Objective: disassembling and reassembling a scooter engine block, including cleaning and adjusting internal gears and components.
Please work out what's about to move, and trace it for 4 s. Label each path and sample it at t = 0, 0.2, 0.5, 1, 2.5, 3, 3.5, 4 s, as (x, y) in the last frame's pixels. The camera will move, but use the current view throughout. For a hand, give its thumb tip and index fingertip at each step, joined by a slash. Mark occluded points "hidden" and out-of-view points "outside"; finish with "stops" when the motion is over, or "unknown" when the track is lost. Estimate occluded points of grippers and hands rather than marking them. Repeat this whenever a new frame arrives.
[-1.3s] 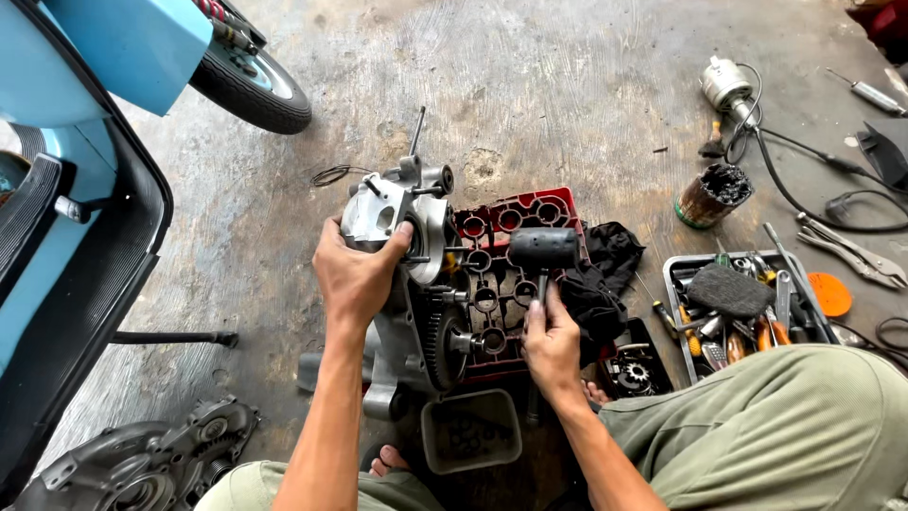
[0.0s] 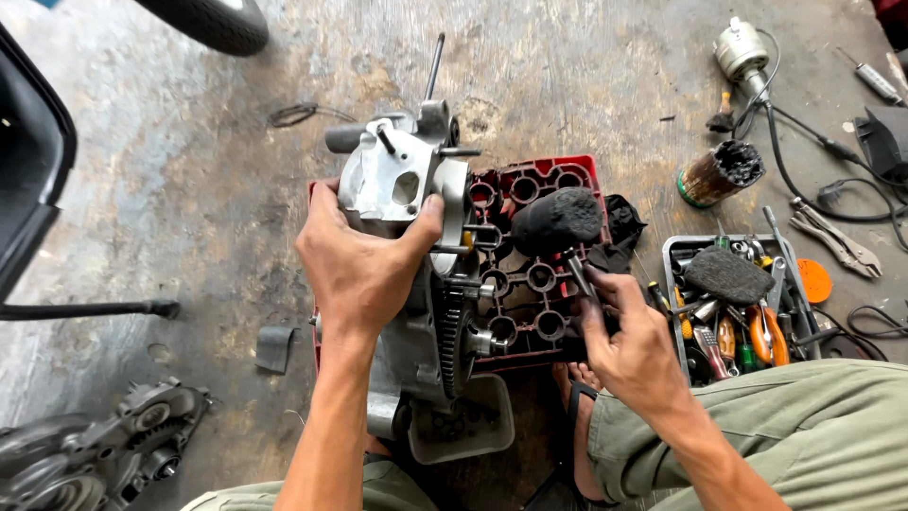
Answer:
silver engine crankcase with gears: (411, 255) (412, 252) (410, 251) (410, 251) (387, 254) (389, 253) (390, 254) (407, 256)
black rubber mallet: (562, 234) (552, 236) (553, 230) (562, 195) (608, 211) stops
left hand: (434, 205)/(368, 198) (433, 201)/(373, 200) (431, 200)/(371, 202) (434, 201)/(368, 206) (428, 211)/(361, 188) (418, 201)/(354, 188) (424, 204)/(361, 187) (445, 199)/(366, 176)
right hand: (588, 307)/(585, 283) (574, 311)/(577, 284) (568, 304)/(575, 273) (581, 268)/(585, 245) (623, 248)/(617, 237) (623, 284)/(627, 294) (619, 307)/(618, 304) (615, 267)/(596, 252)

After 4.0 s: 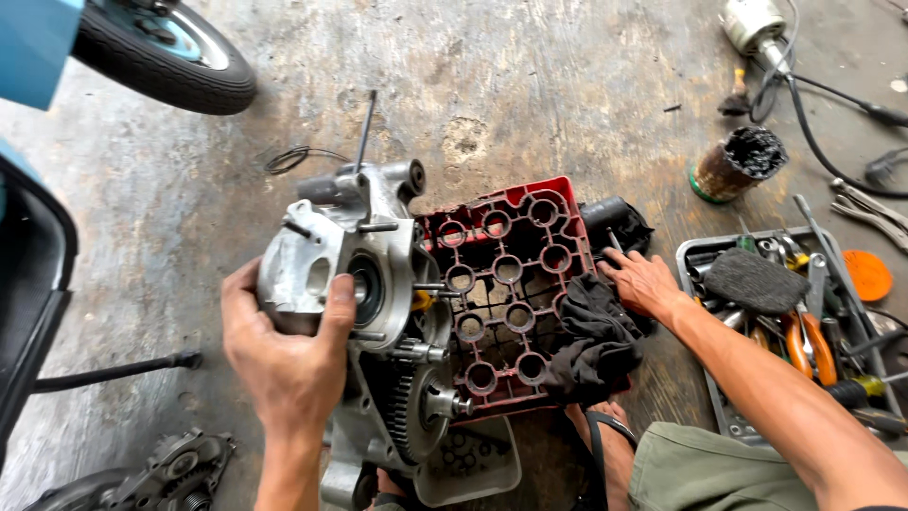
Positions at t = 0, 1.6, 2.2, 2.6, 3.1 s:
dark grey rag: (593, 338) (574, 344) (546, 434) (566, 459) hidden
black parts tray with small sprocket: hidden (626, 284) (580, 274) (548, 293) (547, 277)
left hand: (345, 281)/(273, 261) (579, 369)/(595, 340) (550, 452)/(558, 446) (565, 478)/(562, 448) unknown
right hand: (618, 280)/(598, 264) (647, 261)/(650, 256) (610, 239)/(604, 235) (570, 252)/(580, 238) (580, 253)/(566, 244)

